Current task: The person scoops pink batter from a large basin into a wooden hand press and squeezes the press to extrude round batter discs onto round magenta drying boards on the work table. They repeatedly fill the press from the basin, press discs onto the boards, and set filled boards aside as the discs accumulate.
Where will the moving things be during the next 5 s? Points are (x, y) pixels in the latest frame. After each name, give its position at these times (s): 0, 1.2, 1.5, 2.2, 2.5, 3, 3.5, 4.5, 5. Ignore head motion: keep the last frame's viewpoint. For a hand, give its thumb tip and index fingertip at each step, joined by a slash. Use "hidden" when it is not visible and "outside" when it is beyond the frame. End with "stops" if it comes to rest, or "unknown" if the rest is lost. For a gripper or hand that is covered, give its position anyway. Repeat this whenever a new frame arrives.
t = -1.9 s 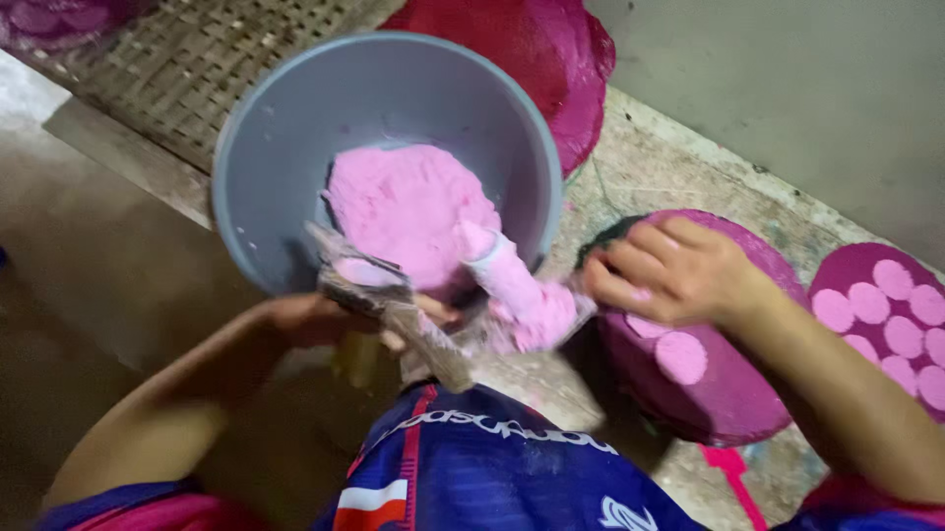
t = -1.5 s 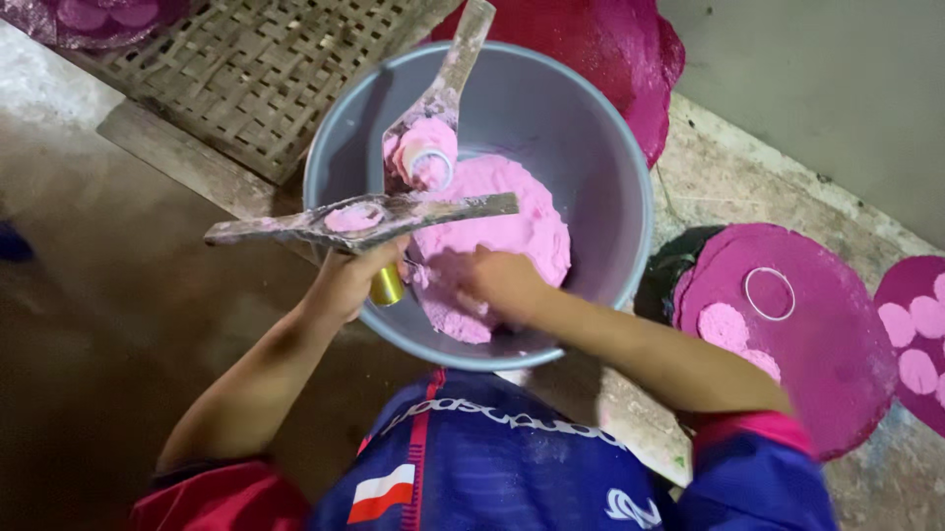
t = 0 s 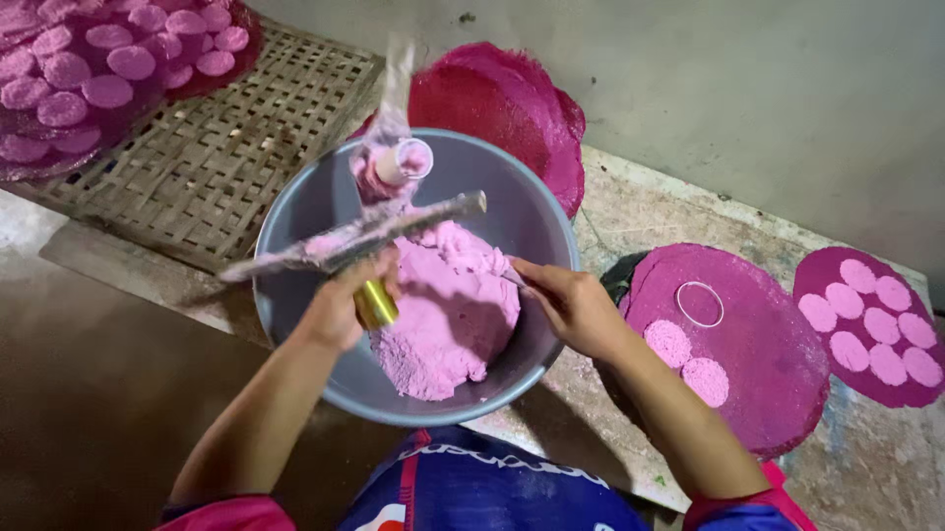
wooden press half with brass barrel: (354, 248) (397, 296) (348, 288) (356, 259) (264, 226) (404, 335) (406, 367) (827, 412) (804, 391)
wooden press half with white plunger: (387, 155) (438, 234) (393, 223) (357, 164) (291, 145) (537, 270) (456, 367) (922, 472) (883, 437)
wooden-handled batter knife: (502, 273) (463, 282) (488, 293) (434, 295) (397, 345) (432, 364) stops
round magenta drying board: (723, 347) (723, 347) (723, 347) (723, 347) (723, 347) (723, 347) (723, 347) (685, 344) (695, 338)
left hand: (373, 261)/(394, 257) (427, 307)/(421, 251) (390, 286)/(384, 252) (384, 253)/(352, 204) (319, 231)/(320, 225) (440, 367)/(449, 330) (457, 396)/(471, 355) (621, 278)/(611, 267) (593, 379)/(598, 324)
right hand: (530, 293)/(517, 263) (507, 313)/(472, 279) (532, 328)/(486, 288) (459, 309)/(446, 276) (449, 365)/(411, 335) (532, 286)/(564, 179) (461, 408)/(462, 354) outside/(780, 455) (796, 498)/(763, 433)

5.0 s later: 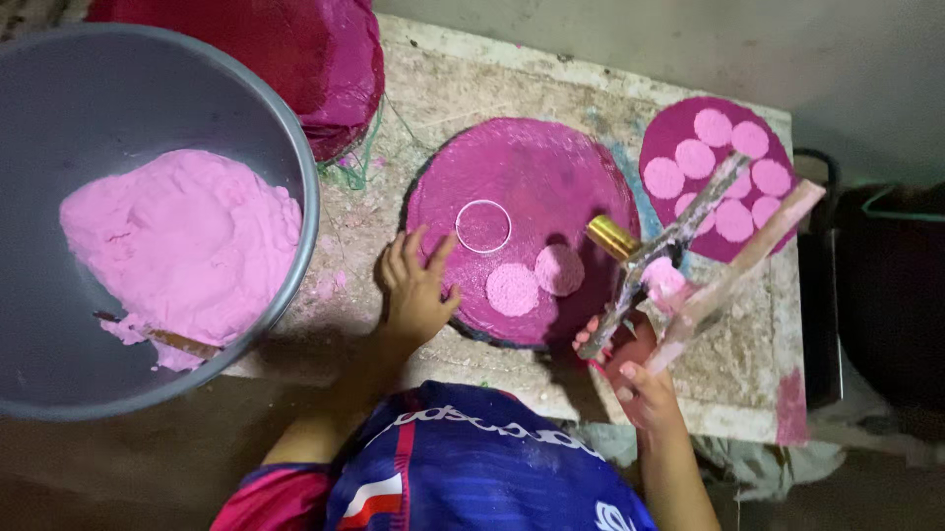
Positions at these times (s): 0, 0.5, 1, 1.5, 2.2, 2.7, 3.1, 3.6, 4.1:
wooden press half with brass barrel: (642, 263) (632, 286) (485, 319) (472, 266) (465, 249) (475, 248) (466, 240) (587, 234) (561, 238)
wooden press half with white plunger: (709, 295) (700, 320) (547, 306) (505, 246) (501, 236) (512, 232) (504, 232) (646, 237) (615, 239)
small white ring mold: (483, 226) (475, 257) (475, 261) (475, 261) (475, 261) (475, 261) (475, 261) (479, 266) (466, 211)
left hand: (458, 287)/(447, 231) (460, 294)/(465, 286) (401, 184)/(504, 172) (394, 153)/(412, 165) (397, 135)/(416, 152) (413, 142)/(435, 156) (370, 126)/(433, 123) (478, 313)/(473, 225) (485, 231)/(456, 153)
right hand: (624, 369)/(613, 310) (610, 392)/(609, 337) (581, 347)/(534, 380) (541, 273)/(545, 322) (522, 265)/(535, 277) (540, 258)/(549, 287) (534, 267)/(531, 273) (646, 296)/(607, 266) (626, 283)/(570, 299)

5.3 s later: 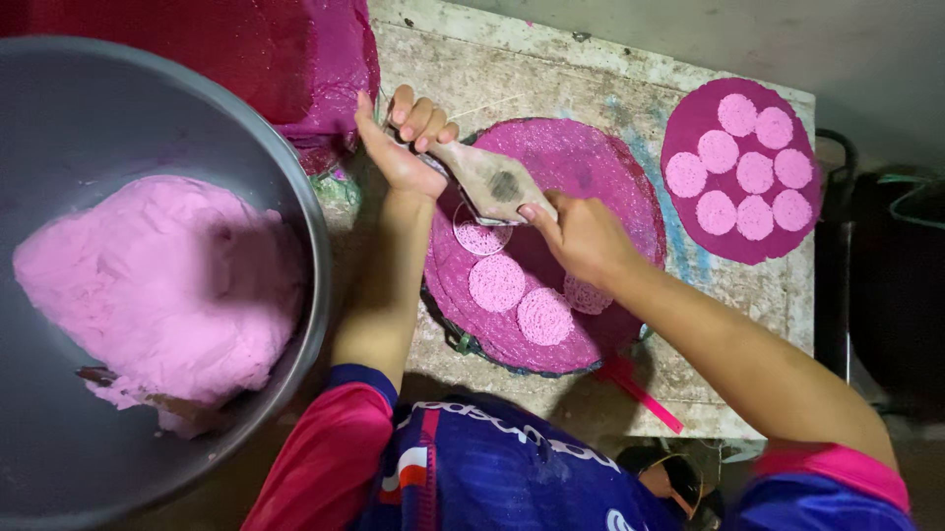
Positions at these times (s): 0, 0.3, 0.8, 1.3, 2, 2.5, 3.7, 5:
wooden press half with brass barrel: (480, 211) (484, 226) (488, 197) (586, 202) (710, 311) (505, 381) (5, 353) (190, 348)
wooden press half with white plunger: (498, 184) (504, 199) (505, 173) (626, 195) (751, 301) (577, 423) outside (215, 235)
wooden-handled batter knife: (155, 401) (155, 401) (155, 401) (155, 401) (155, 401) (155, 401) (155, 401) (124, 383)
small white ring mold: (481, 227) (481, 227) (481, 227) (477, 222) (494, 166) (524, 168) stops
left hand: (355, 84)/(394, 117) (374, 108)/(410, 135) (371, 79)/(411, 105) (467, 259)/(478, 180) (489, 198)/(494, 106) (532, 451)/(571, 393) (86, 337)/(82, 333) (219, 323)/(158, 260)
right hand: (527, 209)/(539, 204) (535, 217)/(554, 239) (533, 191)/(545, 196) (641, 267)/(605, 265) (734, 354)/(680, 331) (612, 459)/(646, 388) (222, 334)/(231, 316) (298, 306)/(308, 297)

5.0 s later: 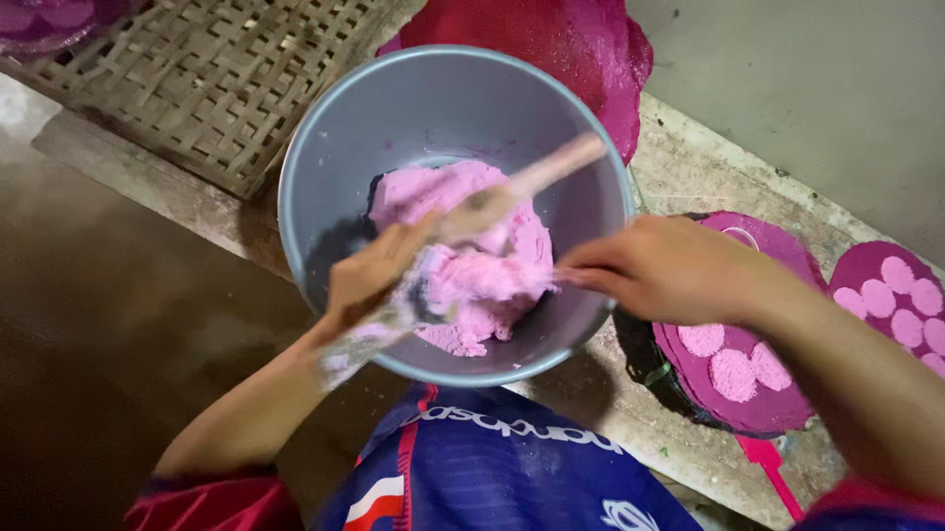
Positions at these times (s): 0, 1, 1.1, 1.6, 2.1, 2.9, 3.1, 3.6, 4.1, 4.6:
wooden press half with brass barrel: (413, 295) (374, 247) (391, 255) (400, 257) (337, 216) (321, 162) (259, 143) (524, 327) (636, 389) (753, 378)
wooden press half with white plunger: (475, 217) (426, 162) (444, 193) (454, 189) (364, 125) (321, 83) (276, 38) (729, 321) (728, 430) (827, 429)
wooden-handled batter knife: (539, 277) (498, 246) (485, 254) (484, 257) (506, 220) (431, 262) (412, 289) (414, 297) (416, 307) (416, 307)
round magenta drying board: (738, 322) (738, 322) (738, 322) (738, 322) (738, 322) (738, 322) (738, 322) (738, 322) (738, 322) (689, 316)
left hand: (442, 285)/(425, 220) (413, 253)/(402, 193) (423, 257)/(427, 229) (406, 247)/(411, 190) (386, 201)/(374, 172) (338, 162)/(274, 109) (313, 164)/(308, 143) (558, 367)/(570, 317) (674, 441)/(687, 412) (665, 221)/(652, 175)
right hand: (581, 284)/(566, 283) (607, 286)/(574, 245) (575, 281)/(554, 253) (557, 297)/(549, 259) (518, 252)/(493, 186) (465, 285)/(445, 255) (456, 298)/(432, 248) (722, 348)/(704, 253) (743, 477)/(783, 364) (787, 510)/(737, 422)

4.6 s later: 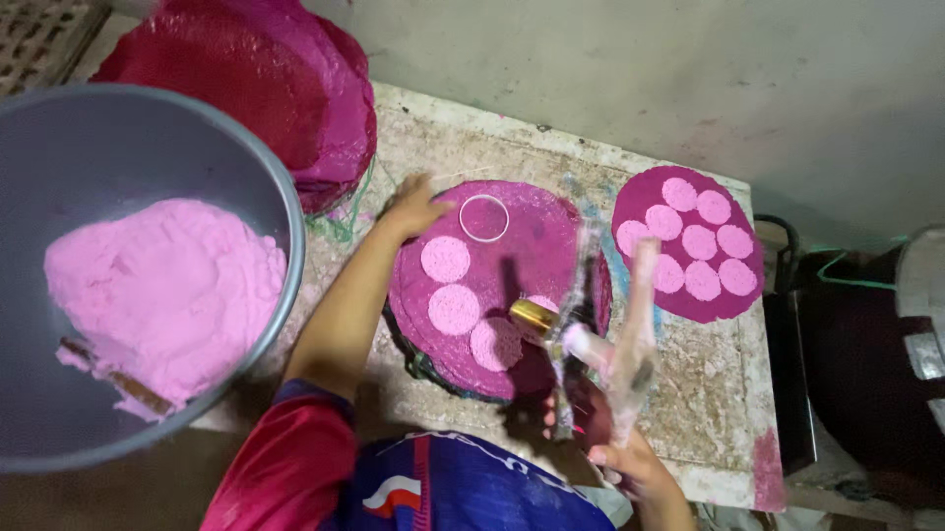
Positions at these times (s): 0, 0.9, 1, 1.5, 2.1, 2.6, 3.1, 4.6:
wooden press half with brass barrel: (561, 332) (558, 294) (556, 298) (449, 366) (433, 304) (447, 288) (461, 303) (647, 352)
wooden press half with white plunger: (632, 361) (623, 325) (622, 329) (517, 338) (467, 279) (483, 270) (491, 276) (706, 376)
small white ring mold: (483, 217) (438, 293) (440, 299) (441, 307) (441, 307) (441, 307) (441, 307) (500, 282)
round magenta drying board: (499, 288) (489, 266) stops
left hand: (464, 201)/(438, 159) (441, 346)/(447, 317) (445, 351)/(453, 327) (361, 237)/(449, 214) (357, 209)/(371, 207) (384, 186)/(397, 197) (389, 202)/(405, 209) (494, 319)/(505, 240)
right hand: (598, 457)/(568, 379) (566, 404)/(554, 336) (564, 410)/(554, 339) (549, 372)/(508, 413) (504, 308)/(510, 360) (508, 301)/(524, 333) (518, 308)/(528, 346) (708, 428)/(625, 383)

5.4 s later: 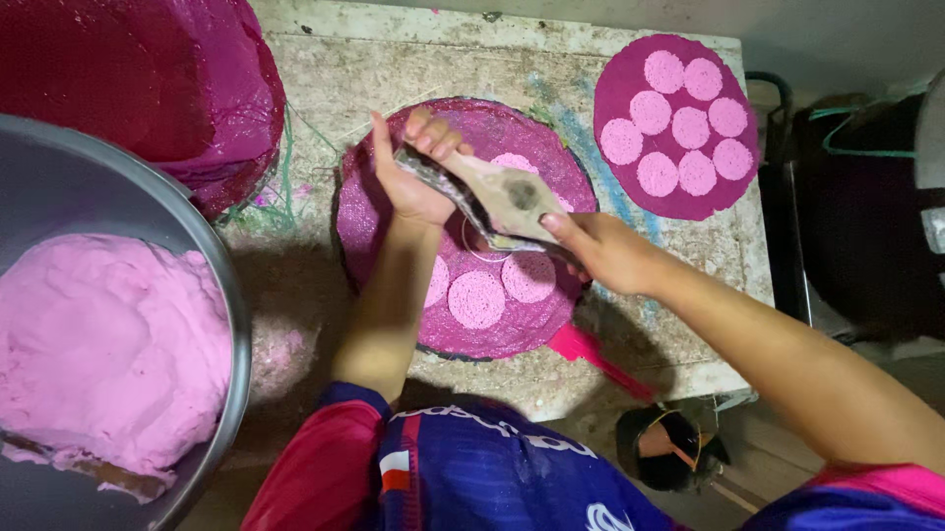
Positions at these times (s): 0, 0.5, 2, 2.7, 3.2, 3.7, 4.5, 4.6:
wooden press half with brass barrel: (487, 224) (501, 216) (592, 212) (654, 276) (646, 277) (446, 335) (194, 425) (126, 434)
wooden press half with white plunger: (514, 195) (526, 188) (632, 209) (690, 283) (675, 287) (497, 368) (444, 496) (359, 444)
small white ring mold: (490, 235) (490, 235) (489, 230) (483, 225) (473, 216) (421, 195) stops
left hand: (371, 113)/(410, 139) (390, 97)/(427, 129) (493, 255)/(503, 229) (473, 257)/(482, 184) (466, 248)/(467, 175) (498, 388)/(521, 312) (240, 430)/(252, 406) (211, 439)/(220, 416)
right hand: (550, 220)/(566, 262) (553, 215)/(570, 216) (650, 279)/(605, 260) (684, 333)/(636, 323) (674, 332)/(631, 323) (538, 403)/(555, 356) (496, 482)/(505, 417) (423, 380)/(409, 363)

